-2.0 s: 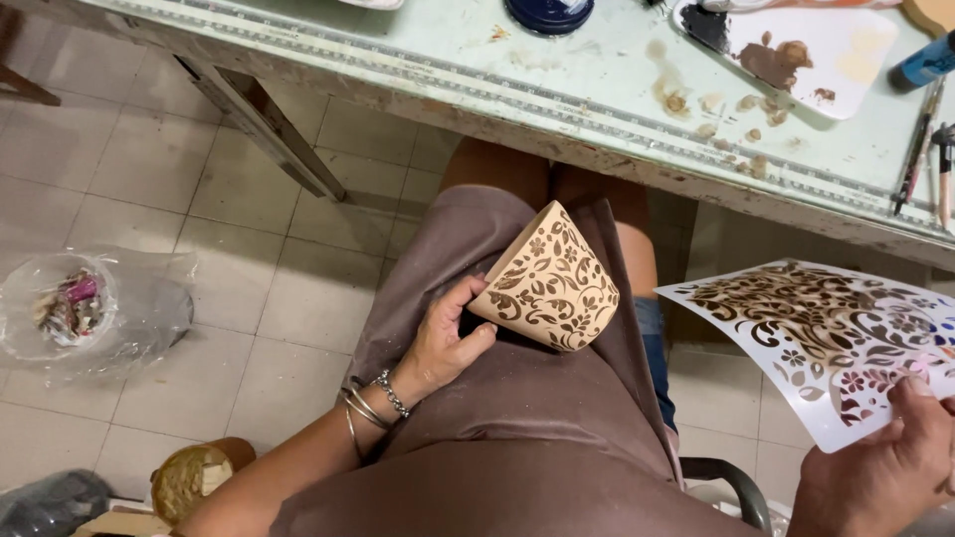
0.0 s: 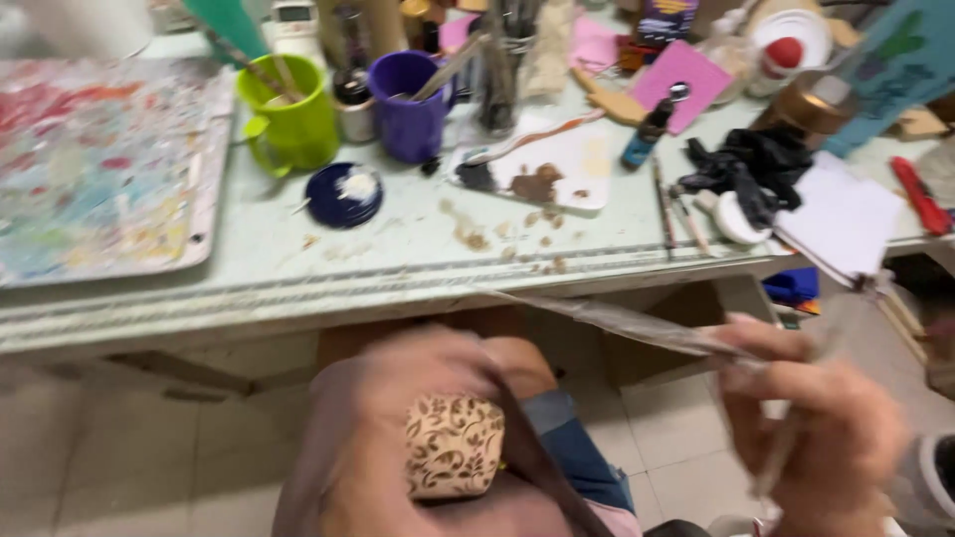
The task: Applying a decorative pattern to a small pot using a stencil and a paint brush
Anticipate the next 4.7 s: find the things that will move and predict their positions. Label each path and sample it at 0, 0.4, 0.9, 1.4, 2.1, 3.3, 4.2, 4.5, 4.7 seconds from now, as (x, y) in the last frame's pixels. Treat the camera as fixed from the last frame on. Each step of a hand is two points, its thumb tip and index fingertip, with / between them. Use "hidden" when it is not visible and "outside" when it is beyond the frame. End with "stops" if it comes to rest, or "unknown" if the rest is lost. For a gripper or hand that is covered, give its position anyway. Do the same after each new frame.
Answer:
white floral stencil sheet: (642, 325) (413, 255) (328, 286) (320, 291) (320, 295) (321, 297) (334, 299) stops
wooden-handled paint brush: (791, 418) (712, 188) (667, 138) (619, 130) (568, 118) (629, 111) (694, 134) (687, 135) (705, 187)
dark paint bottle with blue label: (649, 131) (649, 131) (654, 139) (639, 149) (583, 131) (613, 111) (670, 141) (657, 148) (648, 170)
right hand: (737, 384)/(750, 383) (662, 174)/(678, 170) (625, 144)/(654, 119) (672, 114)/(621, 102) (575, 126)/(546, 121) (595, 135)/(608, 95) (649, 150)/(690, 113) (641, 159)/(681, 120) (669, 169)/(701, 148)

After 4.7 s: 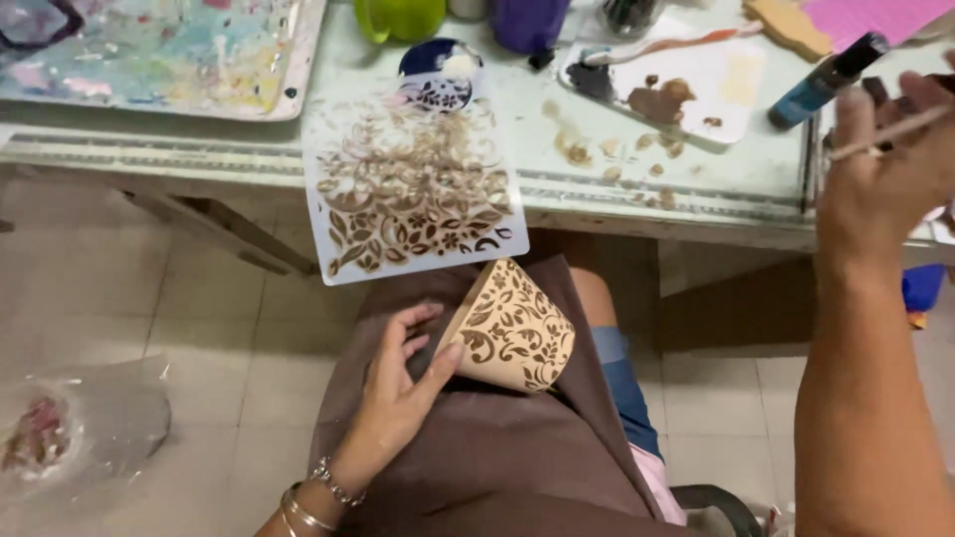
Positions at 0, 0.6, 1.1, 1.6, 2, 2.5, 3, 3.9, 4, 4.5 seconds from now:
small beige pot with brown floral pattern: (507, 328) (502, 341) (505, 348) stops
white floral stencil sheet: (415, 179) (415, 179) (408, 189) (435, 247) (523, 285) (575, 306) (599, 315) (572, 312) (572, 313) (559, 313)
wooden-handled paint brush: (892, 131) (699, 268) (644, 298) (669, 323) (674, 306) (733, 352) (739, 373) (714, 369) stops
left hand: (454, 351)/(437, 316) (471, 397)/(450, 339) (343, 276)/(349, 262) (371, 315)/(367, 269) (430, 363)/(440, 308) (454, 397)/(455, 351) (445, 391)/(440, 359) (445, 384)/(442, 363) stops
right hand: (848, 101)/(911, 75) (634, 265)/(659, 249) (593, 291)/(597, 270) (631, 310)/(626, 268) (636, 300)/(640, 257) (669, 336)/(688, 299) (689, 339)/(714, 337) (665, 343)/(682, 335) stops

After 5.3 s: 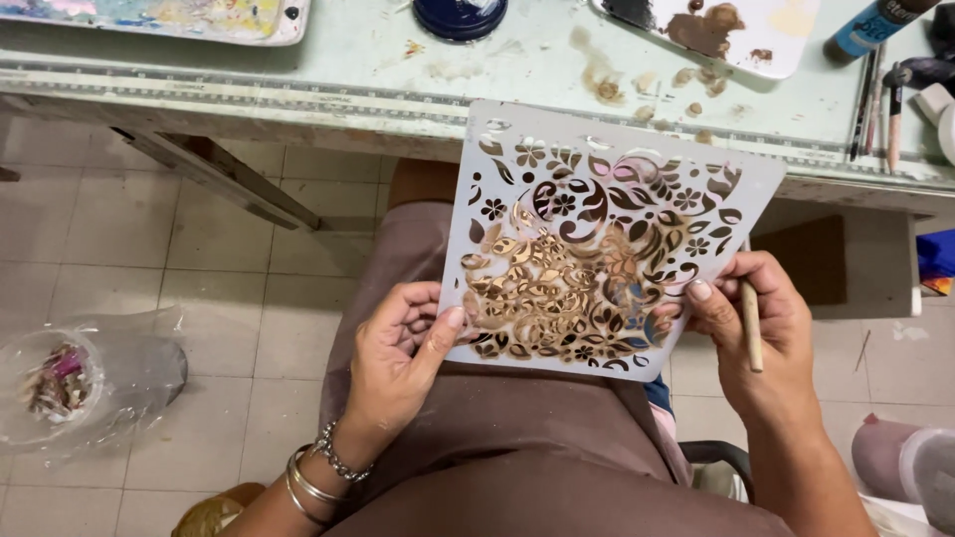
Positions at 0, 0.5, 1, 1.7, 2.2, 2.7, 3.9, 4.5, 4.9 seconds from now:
small beige pot with brown floral pattern: (528, 283) (528, 283) (518, 280) (507, 291) (516, 282) (533, 282) stops
white floral stencil sheet: (594, 243) (638, 245) (658, 237) (642, 250) (651, 252) (621, 260) (603, 223) (592, 249) (580, 250)
wooden-handled paint brush: (751, 313) (792, 314) (809, 310) (799, 309) (798, 307) (794, 301) (770, 289) (776, 293) (757, 288)
left hand: (458, 318)/(456, 300) (440, 309)/(441, 289) (465, 314)/(465, 282) (454, 299)/(463, 270) (464, 309)/(464, 280) (449, 303)/(427, 240) (459, 317)/(454, 290) (476, 307)/(476, 315) (427, 285)/(436, 284)
right hand: (695, 290)/(711, 280) (732, 284)/(753, 279) (751, 280)/(776, 271) (742, 277)/(759, 269) (741, 274)/(758, 265) (738, 267)/(752, 257) (711, 265)/(719, 256) (718, 269)/(722, 262) (705, 268)/(706, 260)

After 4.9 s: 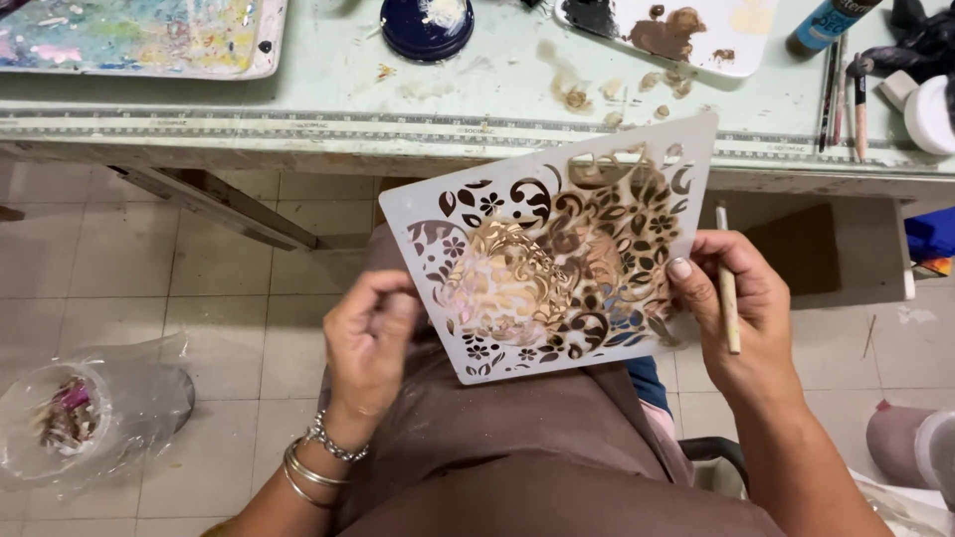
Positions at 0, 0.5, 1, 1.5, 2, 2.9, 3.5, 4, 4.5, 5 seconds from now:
white floral stencil sheet: (555, 254) (799, 159) (823, 170) (790, 174) (639, 219) (534, 256) (531, 266) (529, 267) stops
wooden-handled paint brush: (727, 280) hidden hidden hidden (787, 287) (669, 293) stops
left hand: (406, 298)/(416, 296) (470, 290)/(463, 255) (436, 316)/(452, 299) (464, 325)/(474, 297) (450, 313)/(472, 284) (494, 323)/(477, 325) (491, 318)/(481, 319) (488, 323)/(484, 311) (483, 331)/(484, 306) (481, 332)/(481, 301)
right hand: (675, 264)/(677, 256) (890, 233)/(880, 210) (930, 263)/(920, 255) (912, 239)/(886, 215) (740, 253)/(751, 239) (626, 267)/(625, 258) (620, 288)/(621, 276) (613, 290)/(622, 271) stops

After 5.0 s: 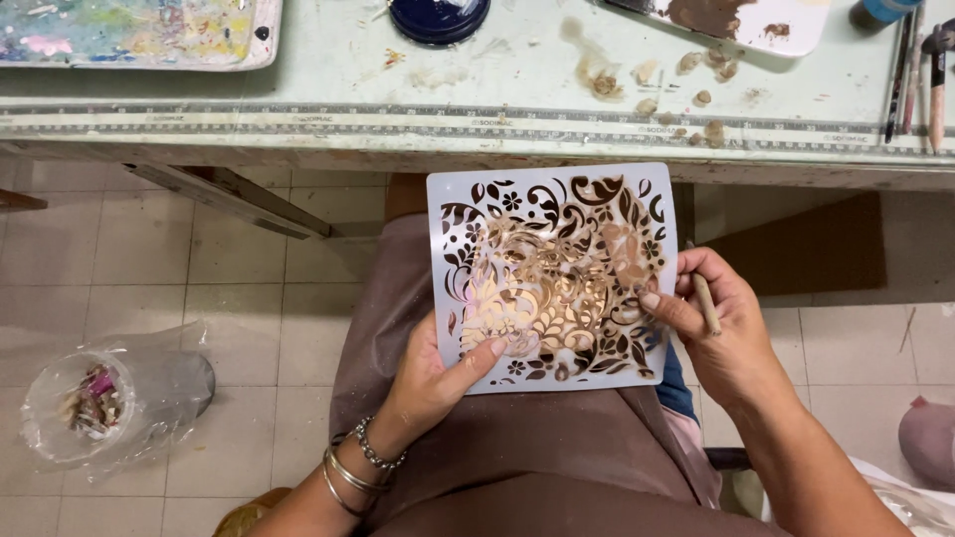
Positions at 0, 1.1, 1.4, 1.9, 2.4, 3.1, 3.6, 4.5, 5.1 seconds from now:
small beige pot with brown floral pattern: (534, 295) (532, 294) (527, 293) (554, 303) (542, 314) (525, 286) (517, 276) (510, 269) (507, 271)
white floral stencil sheet: (552, 279) (566, 275) (563, 272) (561, 287) (570, 265) (554, 282) (541, 275) (528, 263) (524, 268)
wooden-handled paint brush: (704, 301) (709, 302) (708, 303) (707, 326) (712, 323) (698, 304) (673, 295) (660, 279) (656, 281)
left hand: (501, 345)/(501, 311) (477, 343)/(487, 281) (413, 325)/(472, 263) (442, 331)/(497, 294) (383, 332)/(500, 291) (468, 350)/(475, 283) (481, 330)/(476, 284) (468, 321)/(472, 278) (466, 315)/(474, 286)
right hand: (642, 299)/(659, 272) (650, 301)/(666, 274) (650, 299)/(670, 278) (651, 319)/(675, 298) (654, 310)/(685, 289) (645, 308)/(668, 282) (614, 302)/(643, 276) (602, 280)/(630, 252) (596, 290)/(627, 262)

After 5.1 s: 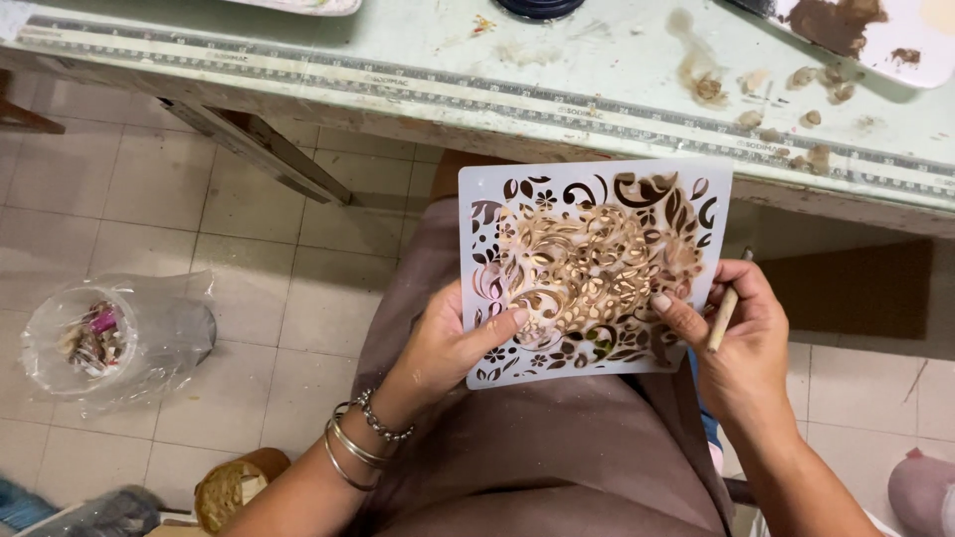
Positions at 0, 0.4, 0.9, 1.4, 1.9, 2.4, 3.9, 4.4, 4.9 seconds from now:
small beige pot with brown floral pattern: (573, 272) (574, 271) (574, 271) (576, 270) (576, 270) (577, 276) (594, 303) (515, 352) (562, 350)
white floral stencil sheet: (588, 270) (588, 270) (585, 268) (584, 268) (582, 269) (579, 271) (614, 267) (498, 320) (613, 289)
wooden-handled paint brush: (728, 304) (725, 305) (724, 302) (723, 302) (725, 301) (728, 308) (768, 338) hidden hidden
left hand: (524, 313)/(532, 282) (526, 316)/(530, 289) (531, 316)/(533, 284) (531, 313)/(533, 283) (530, 311)/(530, 286) (524, 308)/(523, 282) (523, 329)/(531, 273) (462, 381)/(421, 361) (479, 401)/(504, 308)
right hand: (660, 304)/(696, 279) (658, 303)/(697, 281) (656, 303)/(694, 281) (649, 297)/(686, 275) (651, 296)/(687, 273) (653, 296)/(690, 276) (696, 320)/(722, 291) unknown

